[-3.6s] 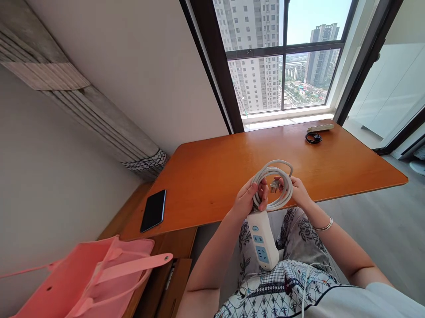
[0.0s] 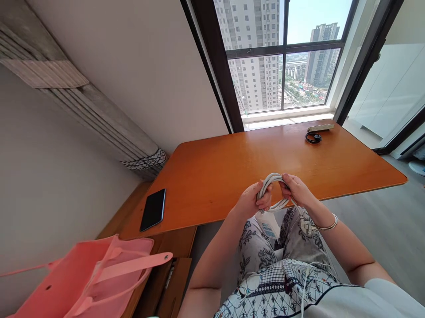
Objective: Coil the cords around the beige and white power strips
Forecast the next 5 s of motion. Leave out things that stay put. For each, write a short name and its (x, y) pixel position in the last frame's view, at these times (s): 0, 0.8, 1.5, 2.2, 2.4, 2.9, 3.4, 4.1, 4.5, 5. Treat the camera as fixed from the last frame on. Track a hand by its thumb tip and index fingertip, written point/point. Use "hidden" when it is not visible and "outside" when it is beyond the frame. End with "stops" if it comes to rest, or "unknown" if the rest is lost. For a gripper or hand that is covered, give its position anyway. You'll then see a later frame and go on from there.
white power strip with white cord: (268, 224) (271, 201) (283, 195) (284, 185) (282, 186) (320, 163) (341, 152) stops
left hand: (263, 179)/(270, 192) (248, 159)/(254, 172) (246, 165)/(248, 178) (264, 176)/(263, 178) (262, 174)/(260, 180) (279, 191)/(277, 184) (271, 189)/(272, 187) stops
right hand: (283, 173)/(284, 187) (267, 215)/(270, 195) (291, 207)/(282, 166) (289, 176)/(286, 177) (289, 177)/(283, 181) (317, 154)/(318, 151) (335, 146)/(337, 143) (312, 147)/(311, 142) (267, 169)/(265, 167) (271, 171)/(268, 171)

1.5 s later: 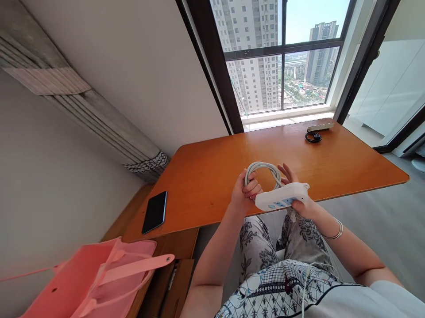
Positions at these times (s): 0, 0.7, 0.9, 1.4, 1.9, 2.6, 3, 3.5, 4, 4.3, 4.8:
white power strip with white cord: (282, 197) (283, 186) (281, 187) (320, 163) (342, 151) stops
left hand: (246, 166)/(248, 180) (264, 178)/(263, 179) (261, 175)/(260, 181) (279, 192)/(277, 185) (272, 190)/(272, 188) (271, 191)/(273, 190) (270, 190)/(272, 189) (271, 191)/(273, 191) stops
right hand: (290, 208)/(281, 167) (289, 177)/(286, 178) (288, 178)/(283, 182) (317, 153)/(318, 151) (336, 145)/(338, 142) (312, 147)/(311, 142) (268, 169)/(265, 168) (272, 172)/(269, 172) (271, 174)/(268, 174) stops

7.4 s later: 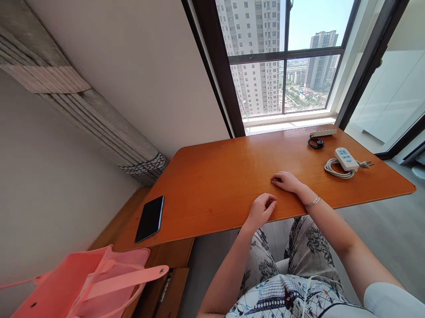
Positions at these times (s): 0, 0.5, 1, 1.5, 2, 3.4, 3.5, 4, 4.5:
white power strip with white cord: (347, 160) (347, 160) (347, 160) (347, 160) (347, 160) (331, 158) (323, 157) (281, 163) (290, 166)
left hand: (274, 201)/(276, 201) (274, 201)/(276, 202) (274, 201)/(276, 202) (274, 201)/(276, 201) (274, 201)/(276, 200) (275, 201)/(276, 201) (275, 200)/(276, 200) (261, 175)/(267, 175) (251, 174)/(254, 172)
right hand: (273, 182)/(270, 182) (273, 181)/(271, 182) (273, 181)/(271, 182) (273, 181)/(271, 182) (272, 181)/(269, 180) (324, 167)/(329, 165) (315, 169)/(319, 164) (278, 178)/(278, 168) (280, 175)/(283, 163)

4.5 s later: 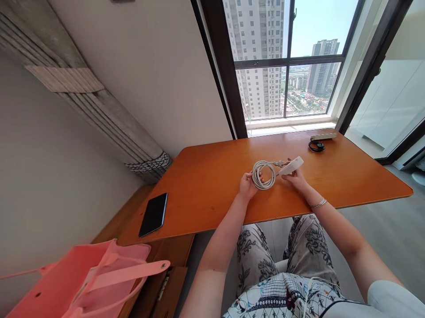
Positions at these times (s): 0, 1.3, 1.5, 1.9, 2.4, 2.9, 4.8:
white power strip with white cord: (291, 166) (286, 179) (289, 176) (290, 171) (314, 156) (335, 162) (388, 163)
left hand: (253, 174)/(256, 172) (255, 181)/(264, 174) (258, 179)/(263, 175) (262, 175)/(260, 174) (242, 168)/(241, 177) (236, 169)/(229, 163) unknown
right hand: (281, 175)/(284, 164) (278, 185)/(278, 172) (279, 184)/(280, 170) (280, 182)/(281, 169) (301, 160)/(306, 160) (327, 157)/(323, 158) (385, 160)/(378, 161)

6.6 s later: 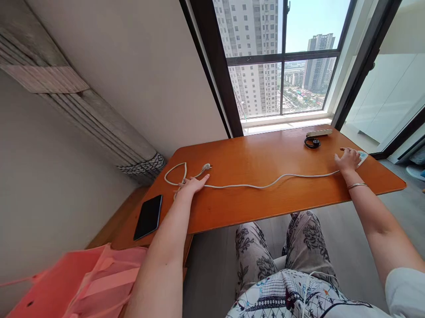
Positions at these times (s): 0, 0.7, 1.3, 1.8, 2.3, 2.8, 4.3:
beige power strip with black cord: (319, 133) (320, 133) (315, 141) (305, 148) (306, 149) (294, 155) (307, 150)
left hand: (208, 175)/(194, 178) (260, 185)/(263, 185) (260, 186)/(263, 187) (260, 186)/(262, 187) (260, 186)/(262, 188) (270, 167)/(270, 168) (258, 166)/(253, 167)
right hand: (335, 154)/(340, 150) (300, 153)/(308, 145) (294, 163)/(295, 157) (295, 156)/(297, 156) (288, 165)/(293, 159) (275, 164)/(277, 161) (296, 154)/(298, 148)

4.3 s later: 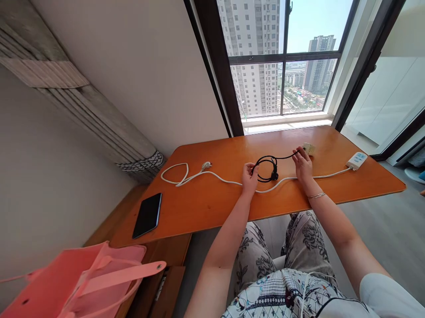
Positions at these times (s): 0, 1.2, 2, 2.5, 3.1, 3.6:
beige power strip with black cord: (308, 150) (368, 134) (402, 120) (393, 143) (385, 161) (374, 168)
left hand: (259, 165)/(254, 166) (240, 190)/(246, 192) (315, 238)/(315, 227) (244, 225)/(242, 224) (217, 184)/(215, 190) (226, 212)/(228, 223)
right hand: (297, 154)/(299, 148) (348, 138)/(359, 126) (375, 115)/(403, 92) (413, 138)/outside (359, 160)/(362, 151) (342, 174)/(349, 169)

